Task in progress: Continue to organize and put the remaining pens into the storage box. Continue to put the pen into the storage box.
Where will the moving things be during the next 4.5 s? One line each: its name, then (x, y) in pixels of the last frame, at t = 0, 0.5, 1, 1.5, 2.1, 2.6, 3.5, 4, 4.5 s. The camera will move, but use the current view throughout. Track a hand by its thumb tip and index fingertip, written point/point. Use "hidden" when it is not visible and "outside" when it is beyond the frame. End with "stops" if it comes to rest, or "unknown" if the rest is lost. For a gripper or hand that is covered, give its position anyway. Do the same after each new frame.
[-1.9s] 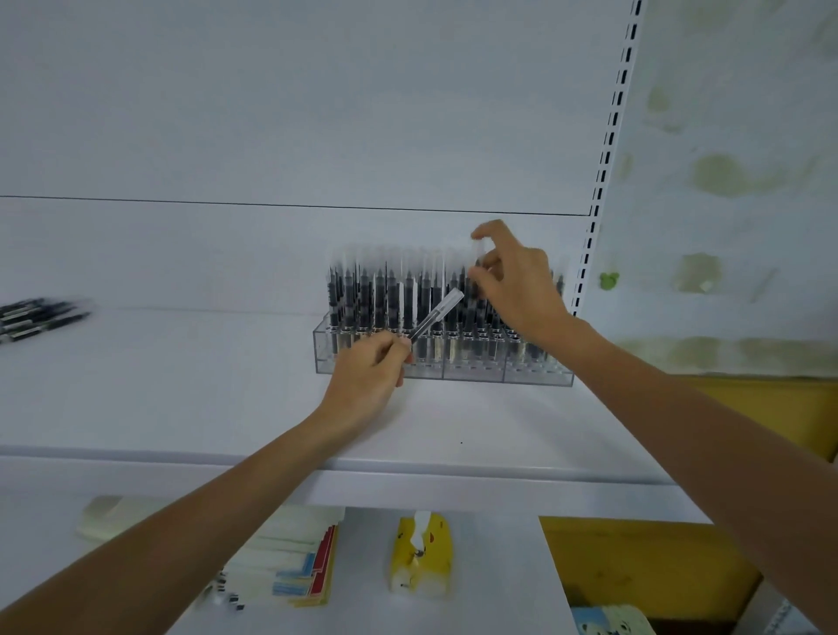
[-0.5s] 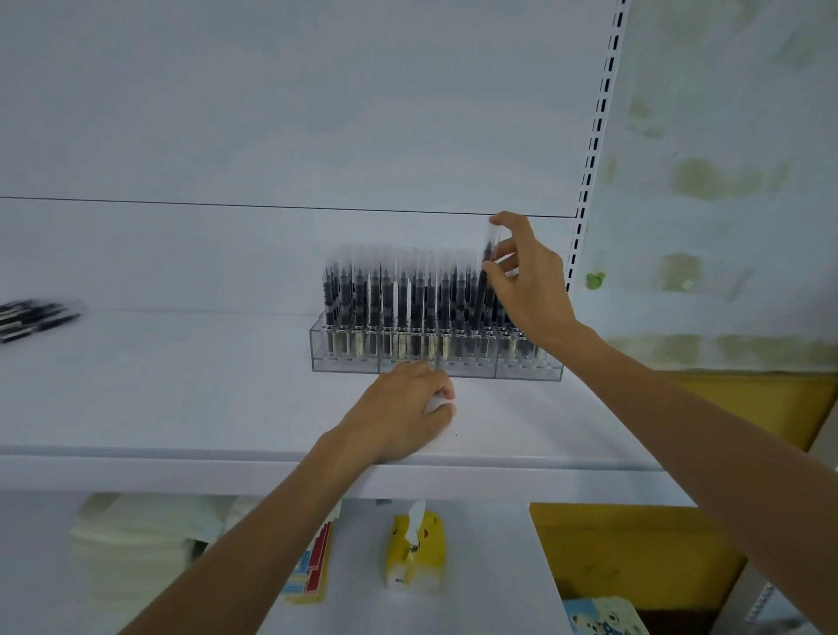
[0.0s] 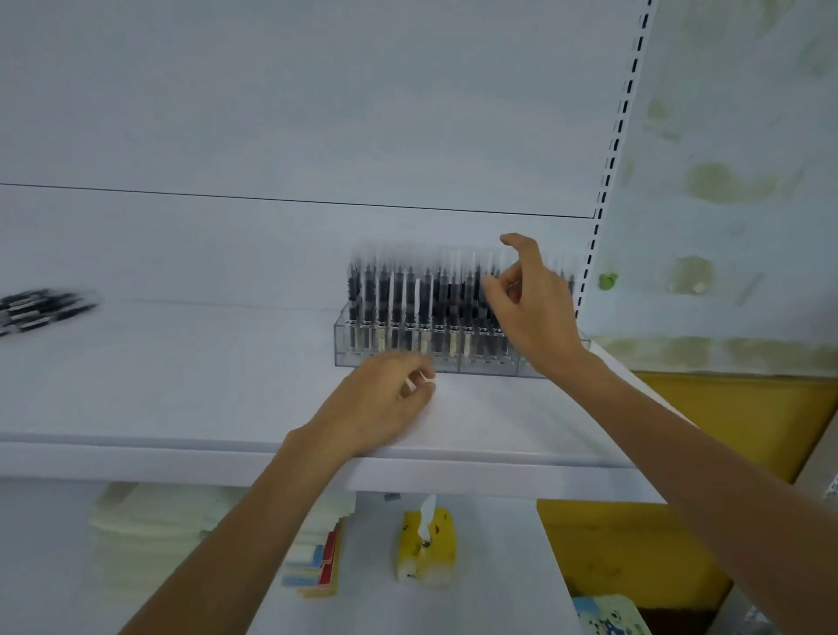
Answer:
black pen with clear cap: hidden hidden hidden hidden hidden hidden outside (173, 296) (461, 406)
black pen with clear cap: hidden hidden hidden hidden hidden outside outside (40, 312) (303, 376)
black pen with clear cap: hidden hidden hidden hidden hidden outside outside (46, 313) (308, 378)
left hand: (430, 375)/(437, 369) outside outside outside outside outside outside (62, 327)/(34, 336) (307, 398)/(303, 423)
right hand: (487, 275)/(498, 235) (30, 318)/(42, 265) outside outside outside outside outside (159, 299)/(178, 288) (438, 395)/(454, 371)

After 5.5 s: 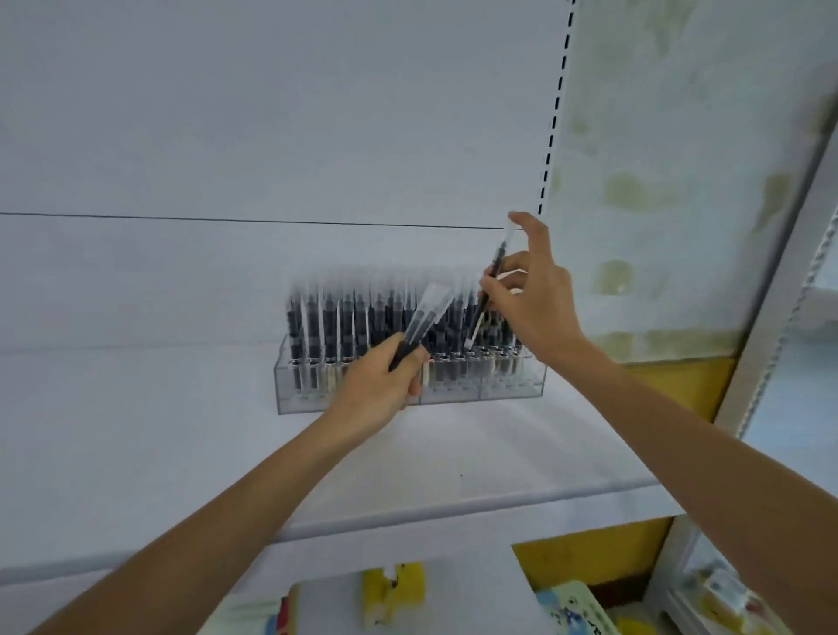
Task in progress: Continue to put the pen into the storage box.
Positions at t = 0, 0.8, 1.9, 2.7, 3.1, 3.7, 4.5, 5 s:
black pen with clear cap: (490, 284) (480, 326) hidden hidden hidden hidden hidden hidden
black pen with clear cap: (410, 334) (447, 353) (513, 282) (495, 315) hidden hidden hidden hidden
black pen with clear cap: (418, 334) (438, 353) (431, 354) (420, 370) (422, 356) (532, 295) (508, 328) hidden
left hand: (423, 346)/(428, 363) (448, 368)/(454, 387) (433, 369)/(437, 392) (416, 386)/(428, 400) (424, 370)/(433, 386) (494, 423)/(487, 407) (485, 424)/(484, 411) (414, 412)/(420, 398)
right hand: (485, 274)/(509, 213) (469, 333)/(467, 270) (524, 259)/(527, 208) (493, 298)/(490, 257) (495, 301)/(494, 263) (537, 270)/(553, 226) (502, 314)/(500, 273) (442, 304)/(434, 263)

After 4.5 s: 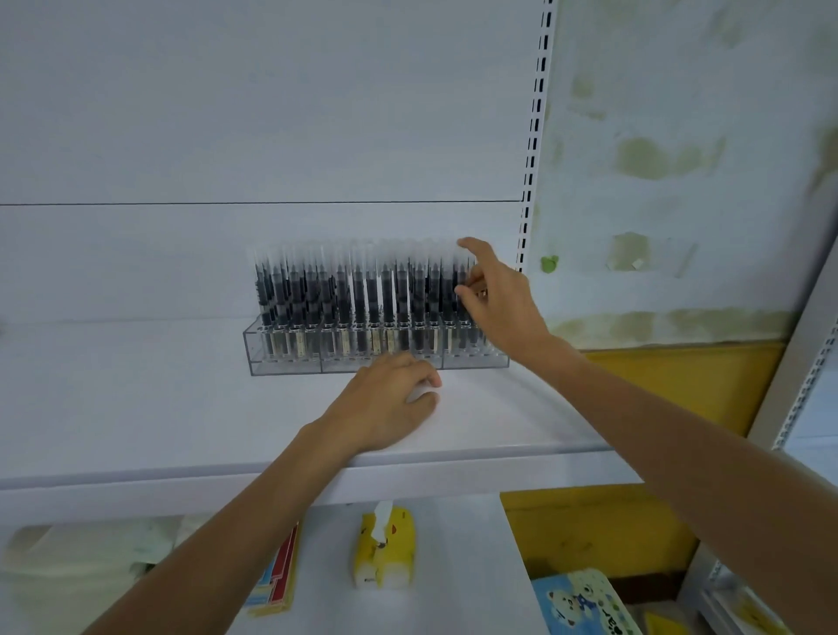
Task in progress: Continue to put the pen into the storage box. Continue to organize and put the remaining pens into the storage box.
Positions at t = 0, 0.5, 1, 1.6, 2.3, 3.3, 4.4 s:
black pen with clear cap: hidden hidden hidden hidden hidden outside (411, 444)
black pen with clear cap: hidden hidden hidden hidden outside outside (277, 395)
black pen with clear cap: hidden hidden hidden hidden outside outside (261, 399)
left hand: (435, 388)/(441, 377) (358, 372)/(370, 360) outside outside outside outside (256, 410)/(254, 429)
right hand: (460, 282)/(458, 241) (387, 270)/(380, 230) outside outside outside outside (414, 380)/(447, 324)

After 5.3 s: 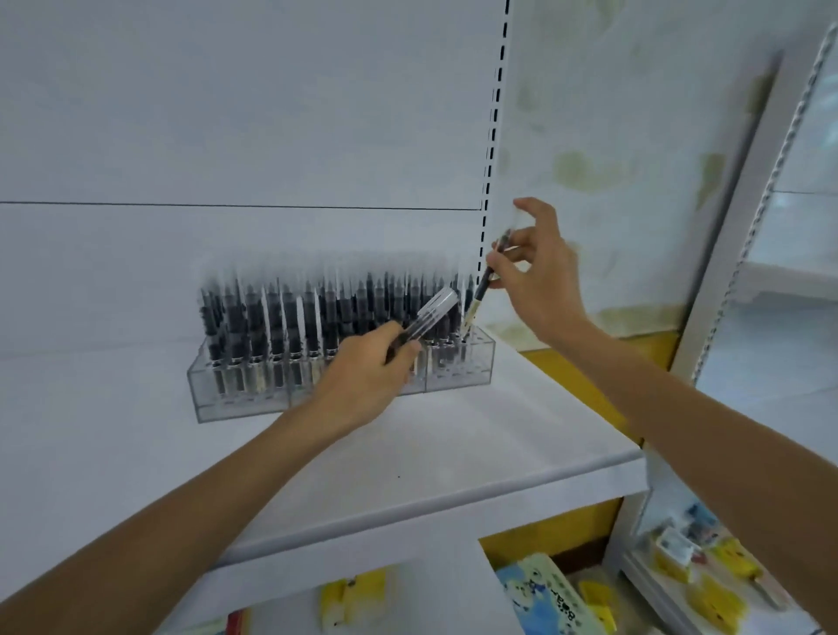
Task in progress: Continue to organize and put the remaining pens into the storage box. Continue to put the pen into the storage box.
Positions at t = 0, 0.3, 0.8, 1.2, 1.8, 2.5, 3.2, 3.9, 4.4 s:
black pen with clear cap: (490, 275) (463, 292) hidden hidden hidden hidden hidden hidden hidden
black pen with clear cap: (415, 326) (405, 332) (429, 317) (459, 294) (476, 302) hidden hidden hidden hidden
black pen with clear cap: (420, 330) (413, 334) (427, 318) (434, 330) (395, 350) (257, 343) (197, 292) hidden hidden
left hand: (420, 336)/(412, 360) (412, 344)/(408, 373) (439, 329)/(437, 356) (440, 336)/(448, 364) (387, 361)/(400, 379) (273, 363)/(275, 327) (210, 440)/(224, 425) outside unknown
right hand: (493, 254)/(513, 203) (458, 278)/(457, 231) (463, 282)/(457, 262) (465, 282)/(476, 241) (475, 298)/(472, 257) (254, 314)/(264, 234) (192, 267)/(197, 204) outside outside

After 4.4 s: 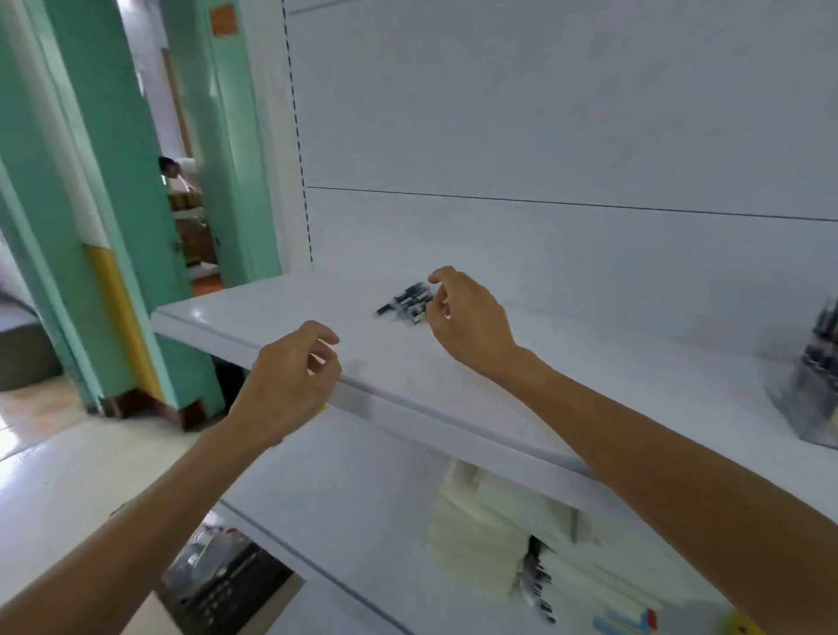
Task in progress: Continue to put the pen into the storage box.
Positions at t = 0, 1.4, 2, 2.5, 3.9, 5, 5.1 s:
black pen with clear cap: hidden hidden (437, 266) (732, 370) outside hidden hidden
black pen with clear cap: hidden (375, 292) (375, 261) (619, 340) (814, 357) outside outside
black pen with clear cap: hidden hidden hidden (621, 346) (826, 372) outside outside
left hand: (333, 355)/(340, 343) (368, 294)/(371, 289) (375, 263)/(374, 276) (604, 351)/(613, 366) (809, 371)/(812, 397) outside outside
right hand: (432, 299)/(429, 276) (404, 279)/(404, 276) (433, 261)/(452, 212) (734, 344)/(786, 275) outside outside outside

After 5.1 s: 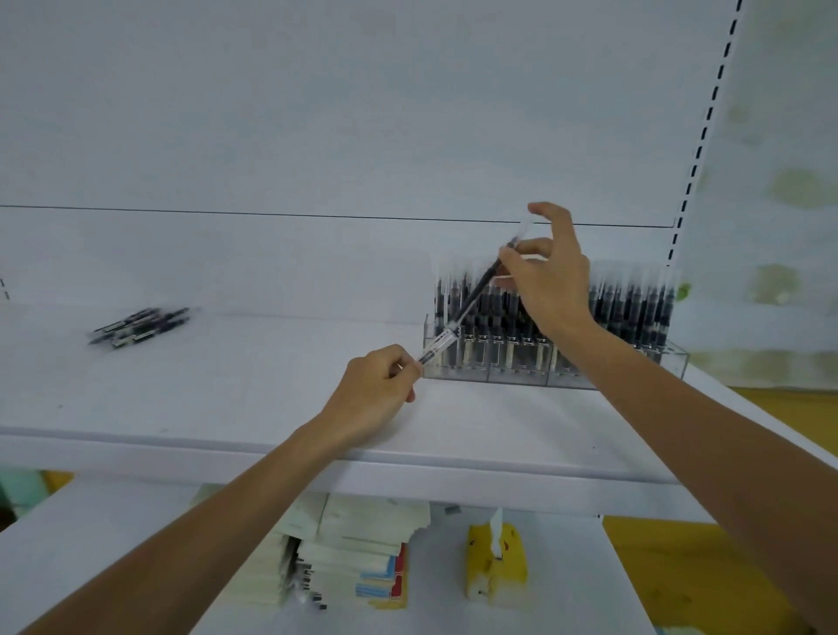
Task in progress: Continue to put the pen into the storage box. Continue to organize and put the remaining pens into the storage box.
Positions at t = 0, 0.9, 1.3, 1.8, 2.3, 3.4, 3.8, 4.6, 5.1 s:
black pen with clear cap: (426, 356) (414, 351) (511, 277) (491, 302) (498, 308) hidden hidden hidden hidden
pair of black pens: hidden hidden hidden hidden hidden hidden hidden (113, 322) (61, 325)
left hand: (418, 359)/(423, 378) (417, 352)/(421, 361) (458, 385)/(454, 387) (459, 393)/(456, 387) (459, 395)/(454, 386) (56, 359)/(65, 358) (38, 339)/(45, 341) (88, 320)/(113, 317) (37, 327)/(54, 326)
right hand: (506, 250)/(527, 209) (458, 313)/(464, 291) (519, 255)/(542, 205) (490, 286)/(493, 244) (491, 298)/(490, 257) (134, 327)/(138, 314) (120, 325)/(124, 314) (126, 308)/(138, 315) (111, 323)/(102, 313)

